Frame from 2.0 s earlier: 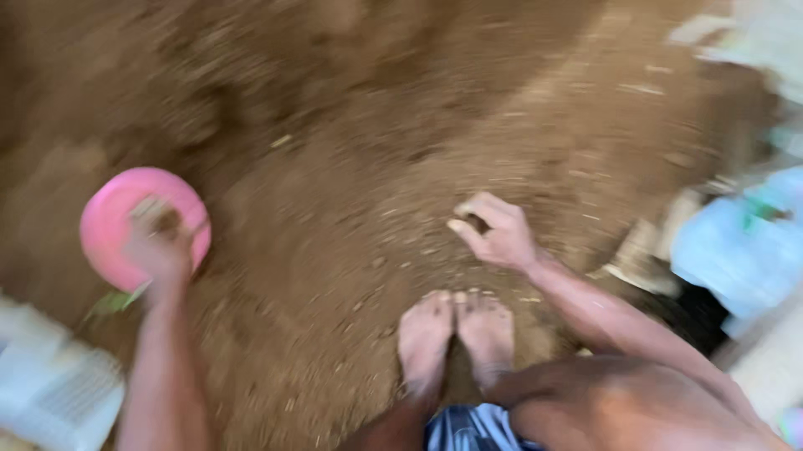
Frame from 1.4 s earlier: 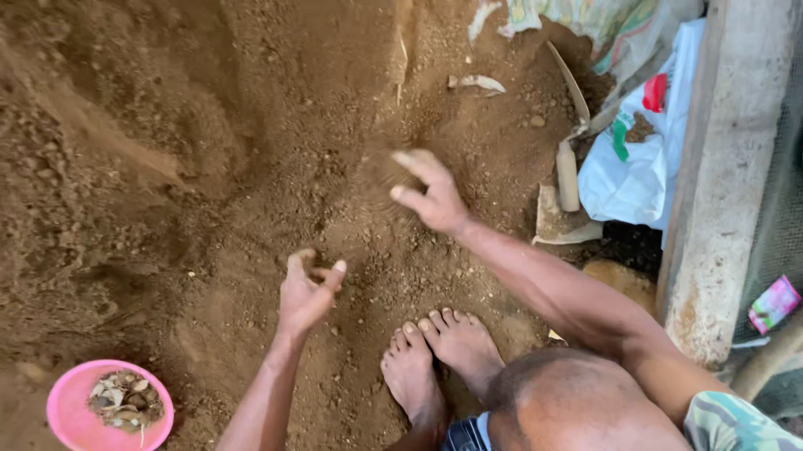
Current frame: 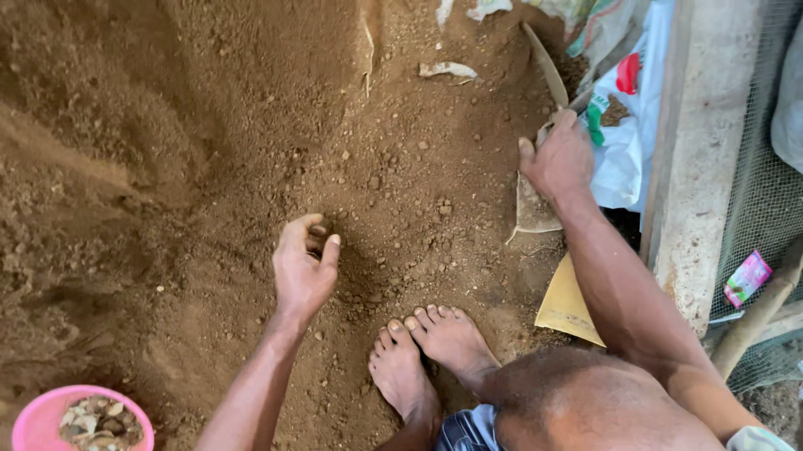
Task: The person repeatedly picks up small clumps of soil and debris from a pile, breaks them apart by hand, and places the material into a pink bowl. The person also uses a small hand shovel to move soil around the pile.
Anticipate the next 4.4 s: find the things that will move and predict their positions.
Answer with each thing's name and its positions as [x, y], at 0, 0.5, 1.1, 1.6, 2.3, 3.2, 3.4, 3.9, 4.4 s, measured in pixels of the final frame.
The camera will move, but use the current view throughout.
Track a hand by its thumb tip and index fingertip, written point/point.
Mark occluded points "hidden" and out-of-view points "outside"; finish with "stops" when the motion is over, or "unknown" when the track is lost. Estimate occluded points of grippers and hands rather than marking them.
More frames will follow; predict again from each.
hand shovel with wooden handle: [558, 100] [602, 90] [517, 149] [541, 185] [561, 190] [585, 2] outside outside outside
torn woven sack with faded print: [590, 23] [590, 23] [590, 23] outside [586, 32] [559, 31] stops
left hand: [334, 237]/[320, 217] [395, 203]/[392, 183] [440, 137]/[436, 110] [581, 17]/outside [495, 104]/[513, 61] [469, 141]/[479, 113] [443, 95]/[452, 91] [397, 12]/[428, 31] [373, 29]/[415, 44]
right hand: [521, 140]/[552, 119] [550, 148]/[573, 131] [503, 213]/[501, 204] [506, 249]/[508, 234] [529, 248]/[534, 238] [493, 57]/[526, 47] [493, 54]/[516, 45] [436, 65]/[437, 52] outside

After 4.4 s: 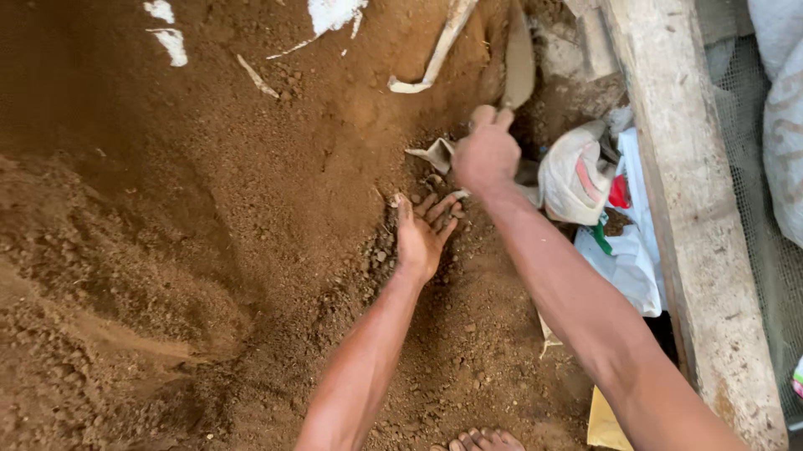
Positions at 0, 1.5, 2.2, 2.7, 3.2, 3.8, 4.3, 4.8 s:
hand shovel with wooden handle: [514, 88] [470, 156] [463, 90] [470, 135] [432, 83] [488, 109] [512, 71] [483, 66]
left hand: [398, 198]/[437, 192] [365, 246]/[411, 229] [367, 247]/[400, 232] [351, 257]/[396, 238] [368, 245]/[387, 237] [318, 290]/[361, 261] [359, 283]/[366, 279] [428, 293]/[404, 274]
right hand: [475, 146]/[488, 122] [479, 211]/[475, 192] [451, 152]/[449, 140] [473, 195]/[470, 173] [441, 129]/[420, 107] [490, 171]/[479, 153] [491, 128]/[500, 121] [478, 135]/[474, 124]

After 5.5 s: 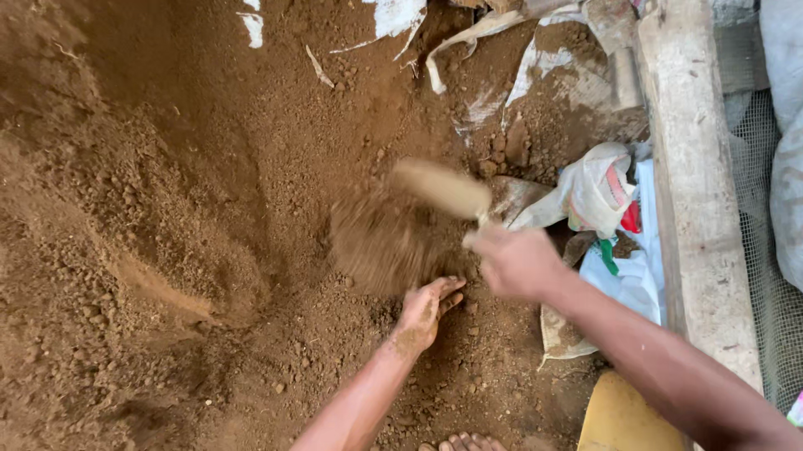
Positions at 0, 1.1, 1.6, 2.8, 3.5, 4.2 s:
hand shovel with wooden handle: [464, 200] [491, 210] [497, 184] [483, 71] [503, 120] [501, 146]
left hand: [446, 275]/[451, 271] [440, 296]/[425, 293] [442, 295]/[412, 290] [398, 234]/[375, 207] [439, 275]/[436, 258] [384, 296]/[379, 281]
right hand: [499, 246]/[479, 232] [509, 255]/[495, 246] [516, 237]/[508, 238] [498, 127]/[485, 125] [510, 179]/[501, 170] [479, 199]/[469, 169]

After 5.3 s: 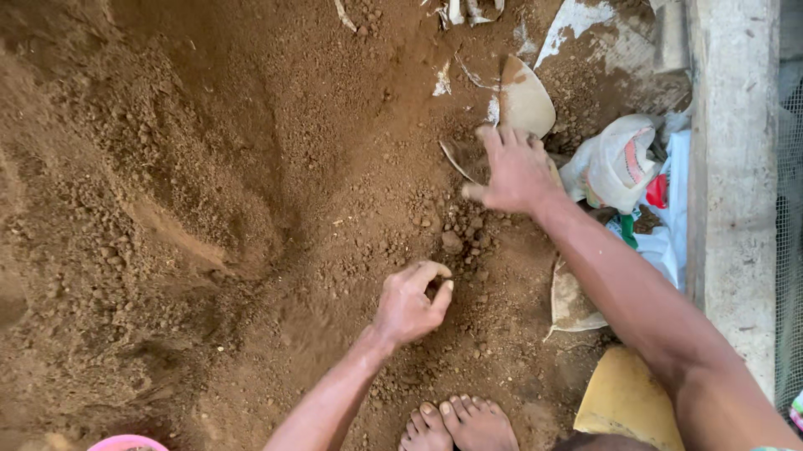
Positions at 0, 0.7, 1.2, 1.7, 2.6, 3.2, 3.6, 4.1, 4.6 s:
torn woven sack with faded print: [600, 165] [596, 121] [617, 142] stops
small clump of soil and debris: hidden hidden hidden hidden [507, 236] [454, 238] [521, 279] [521, 259] [489, 260]
left hand: [441, 282]/[445, 272] [414, 258]/[415, 249] [394, 276]/[381, 254] [392, 317]/[376, 301] [443, 303]/[441, 274] [440, 305]/[449, 279] [443, 289]/[477, 248] [428, 292]/[447, 284] [394, 299]/[385, 286]
right hand: [477, 188]/[482, 132] [537, 104]/[537, 91] [484, 231]/[475, 221] [520, 233]/[507, 230] [507, 236]/[503, 234] [451, 243]/[452, 239] [513, 274]/[511, 273] [510, 253]/[508, 257] [480, 266]/[478, 268]

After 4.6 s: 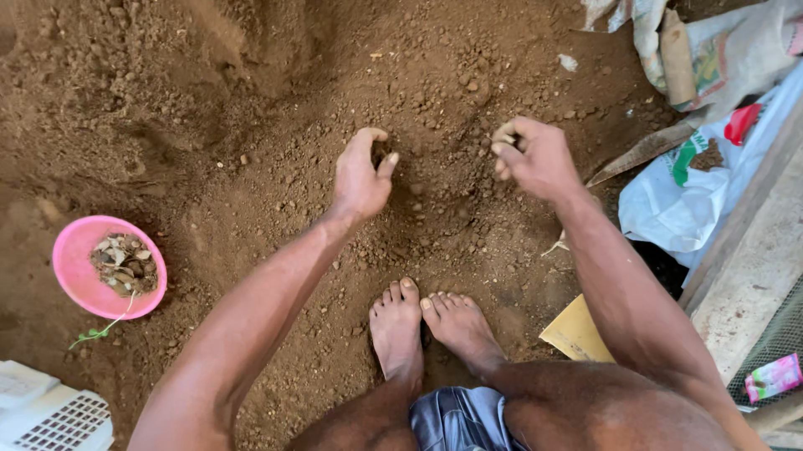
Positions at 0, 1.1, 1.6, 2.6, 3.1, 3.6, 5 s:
pink plastic bowl: [109, 267] [109, 267] [109, 267] [109, 267] [143, 312] [184, 270] [227, 229]
small clump of soil and debris: [508, 148] [486, 200] [401, 207] [222, 232] hidden hidden hidden
left hand: [393, 155]/[387, 139] [350, 217]/[344, 200] [326, 242]/[321, 230] [301, 266]/[293, 262] [205, 283]/[219, 272] [243, 266]/[247, 253] [331, 265]/[332, 265]
right hand: [496, 152]/[492, 153] [475, 198]/[479, 193] [394, 218]/[394, 217] [222, 242]/[226, 242] [316, 225]/[319, 225] [365, 236]/[365, 235] [324, 203]/[316, 202]

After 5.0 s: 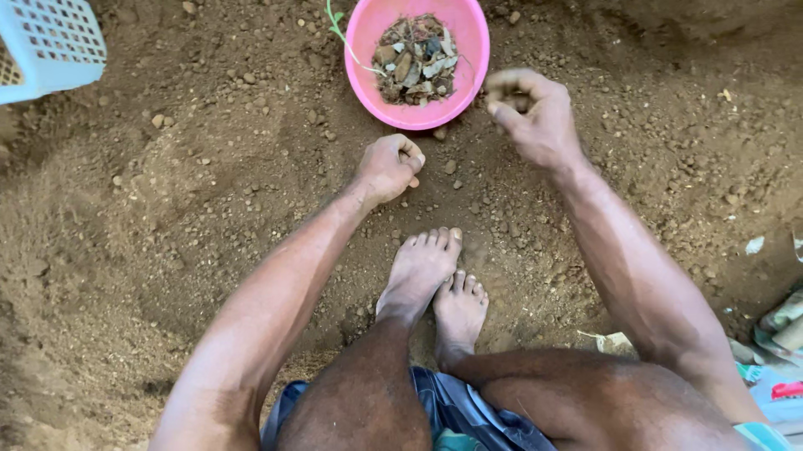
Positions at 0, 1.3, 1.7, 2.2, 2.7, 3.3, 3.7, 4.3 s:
small brown soil clump: hidden hidden hidden hidden hidden [560, 218] [590, 201] [386, 17]
left hand: [420, 162]/[417, 162] [470, 165]/[469, 144] [500, 160]/[499, 148] [511, 179]/[510, 168] [502, 183]/[502, 172] [500, 183]/[499, 173] [477, 173]/[476, 163] [431, 158]/[429, 137]
right hand: [494, 116]/[489, 107] [552, 196]/[562, 182] [640, 236]/[639, 226] [601, 237]/[611, 227] [563, 227]/[563, 205] [550, 213]/[556, 210] [567, 191]/[568, 192] [485, 77]/[480, 77]

